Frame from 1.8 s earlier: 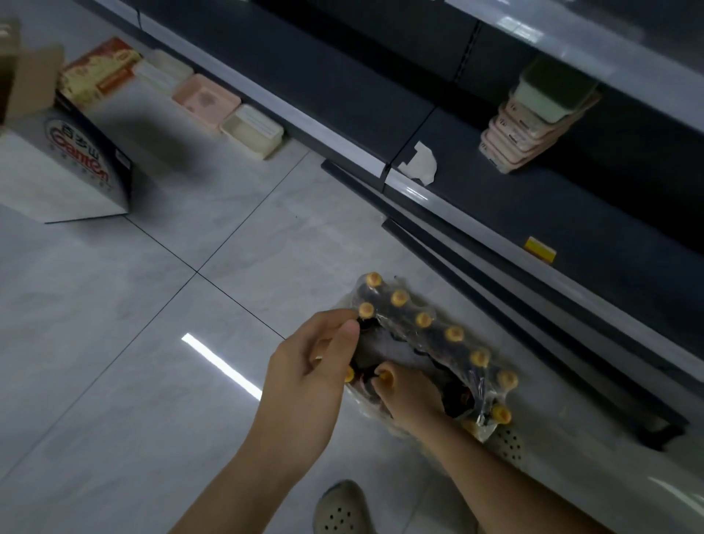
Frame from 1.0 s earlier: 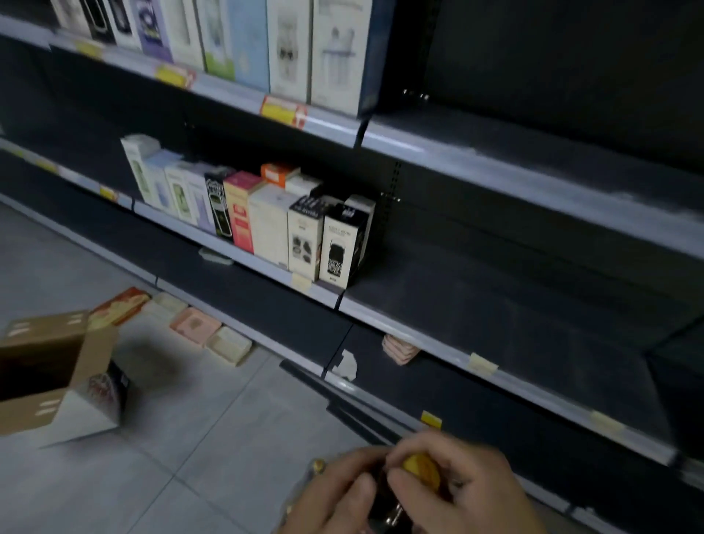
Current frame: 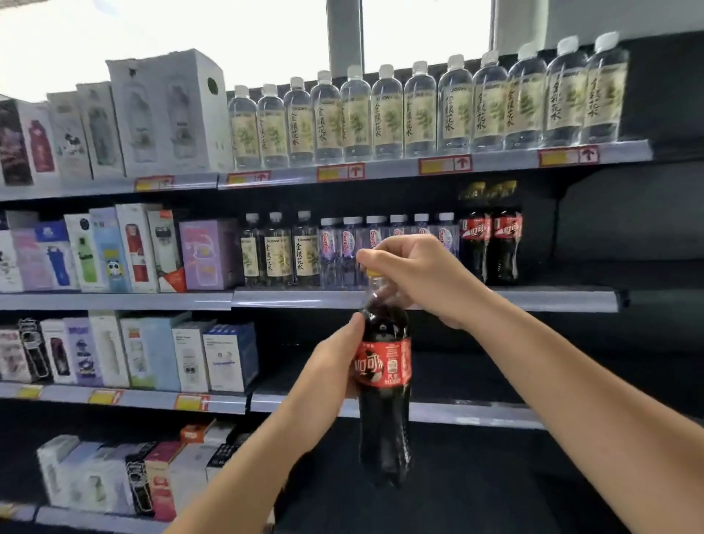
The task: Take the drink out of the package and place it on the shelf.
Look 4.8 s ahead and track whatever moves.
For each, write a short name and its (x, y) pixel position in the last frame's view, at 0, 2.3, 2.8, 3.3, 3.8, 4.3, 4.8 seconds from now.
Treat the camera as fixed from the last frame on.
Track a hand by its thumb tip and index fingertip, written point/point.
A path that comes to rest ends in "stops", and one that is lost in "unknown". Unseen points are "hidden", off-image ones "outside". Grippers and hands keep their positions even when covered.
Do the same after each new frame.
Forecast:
cola bottle with red label and yellow cap: (384, 380) hidden hidden (530, 215) stops

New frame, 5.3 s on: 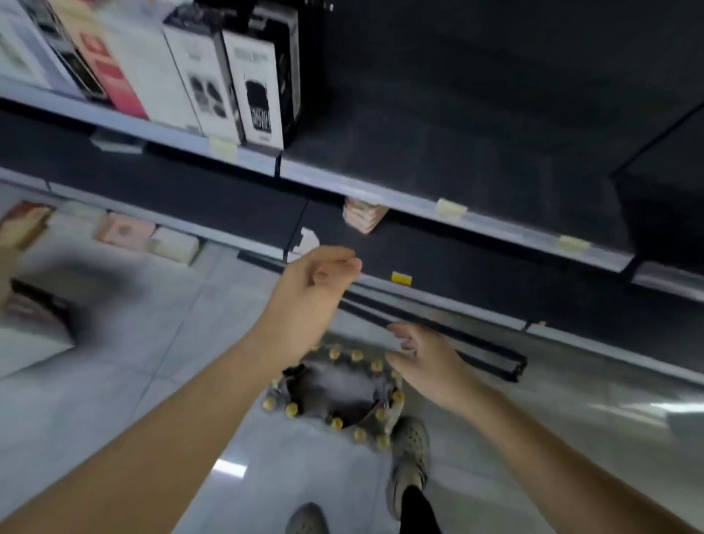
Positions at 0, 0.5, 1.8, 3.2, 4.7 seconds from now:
left hand: (356, 262)/(361, 256) (325, 329)/(330, 329) unknown
right hand: (384, 350)/(385, 325) (327, 418)/(336, 423) unknown

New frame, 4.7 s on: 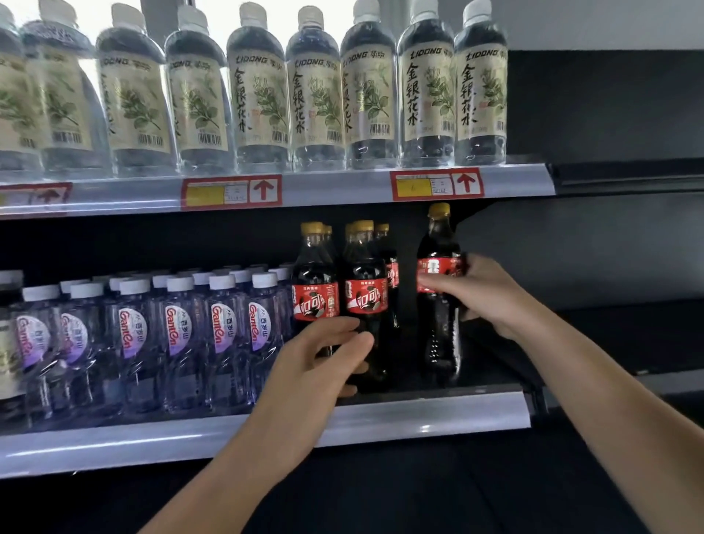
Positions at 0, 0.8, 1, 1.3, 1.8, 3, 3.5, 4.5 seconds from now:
cola bottle with red label and yellow cap: (440, 292) (399, 281) (397, 281) (395, 280) (397, 280) hidden hidden hidden
left hand: (366, 335)/(366, 315) (337, 349)/(340, 327) (342, 354)/(344, 331) (346, 356)/(348, 339) (348, 379)/(353, 361) unknown
right hand: (417, 278)/(425, 268) (376, 284)/(398, 268) (375, 285)/(401, 267) (377, 293)/(383, 287) (383, 290)/(412, 276) unknown

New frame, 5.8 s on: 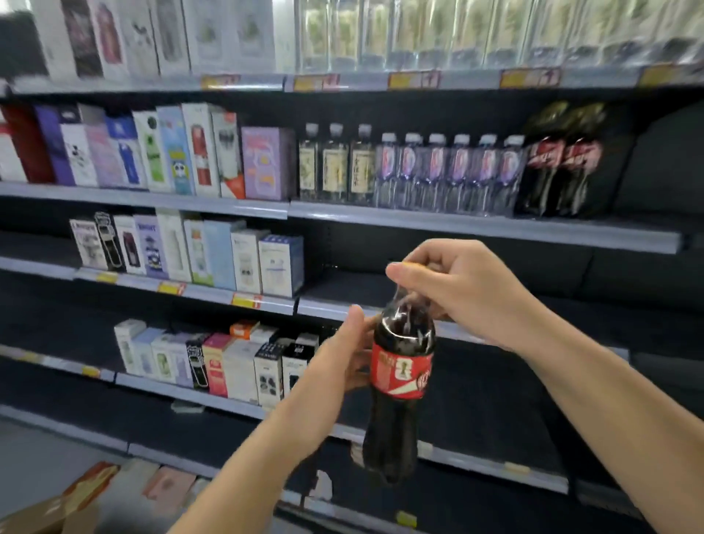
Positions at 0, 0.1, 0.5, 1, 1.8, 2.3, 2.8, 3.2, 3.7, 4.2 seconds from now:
cola bottle with red label and yellow cap: (399, 380) (420, 346) (493, 276) (600, 201) (673, 151) (628, 155) (607, 155) (607, 156) (605, 157) (612, 140)
left hand: (358, 314)/(413, 334) (397, 282)/(435, 301) (532, 281)/(499, 252) (588, 230)/(616, 196) (595, 157)/(583, 165) (570, 156)/(562, 169) (549, 170)/(545, 179) (544, 174)/(542, 181) (545, 174)/(543, 181) (529, 176)/(523, 184)
right hand: (386, 266)/(398, 284) (401, 217)/(414, 239) (459, 129)/(480, 158) (562, 196)/(560, 176) (652, 140)/(658, 133) (612, 147)/(620, 139) (591, 152)/(598, 147) (594, 159)/(598, 150) (593, 158)/(599, 153) (612, 133)/(613, 117)

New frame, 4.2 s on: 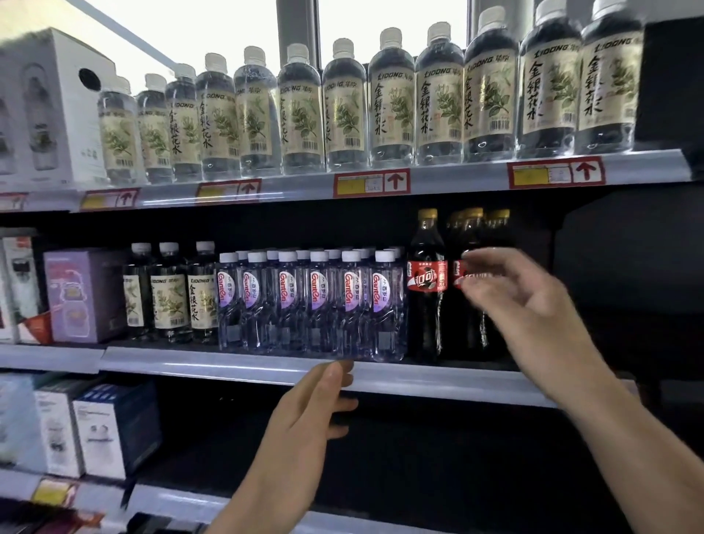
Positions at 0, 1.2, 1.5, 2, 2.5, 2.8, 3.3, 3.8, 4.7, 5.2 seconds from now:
left hand: (331, 366)/(356, 354) outside outside outside outside outside outside outside outside unknown
right hand: (462, 279)/(460, 251) outside outside outside outside outside outside outside outside outside

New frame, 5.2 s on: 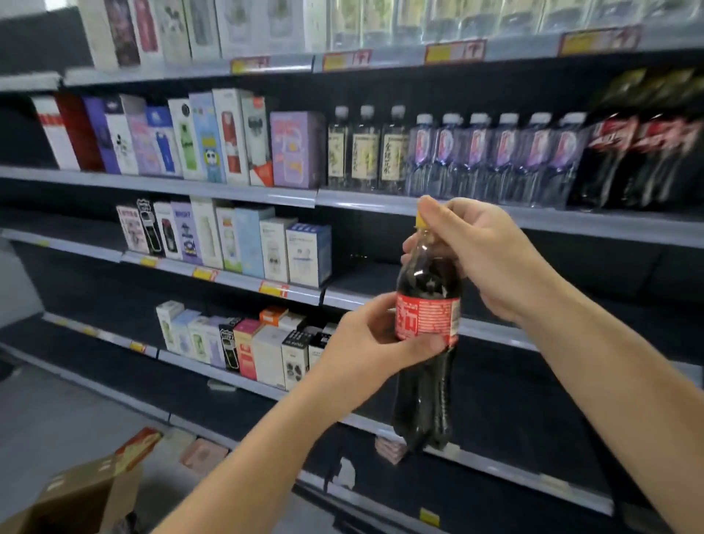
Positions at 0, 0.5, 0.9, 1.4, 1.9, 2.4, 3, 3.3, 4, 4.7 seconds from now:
cola bottle with red label and yellow cap: (427, 330) (506, 199) (556, 183) (636, 204) outside outside outside outside outside hidden
left hand: (444, 345)/(434, 307) (533, 239)/(523, 194) (576, 229)/(562, 195) (668, 256)/(594, 221) (703, 173)/(658, 154) (659, 179)/(648, 170) (648, 190)/(640, 183) (637, 198)/(633, 193) (583, 210)/(586, 217) (361, 401)/(365, 401)
right hand: (418, 201)/(416, 231) outside/(490, 53) outside/(535, 12) (589, 195)/(621, 146) outside outside (699, 141)/outside (699, 139)/outside (655, 161)/(664, 133) (378, 429)/(370, 416)

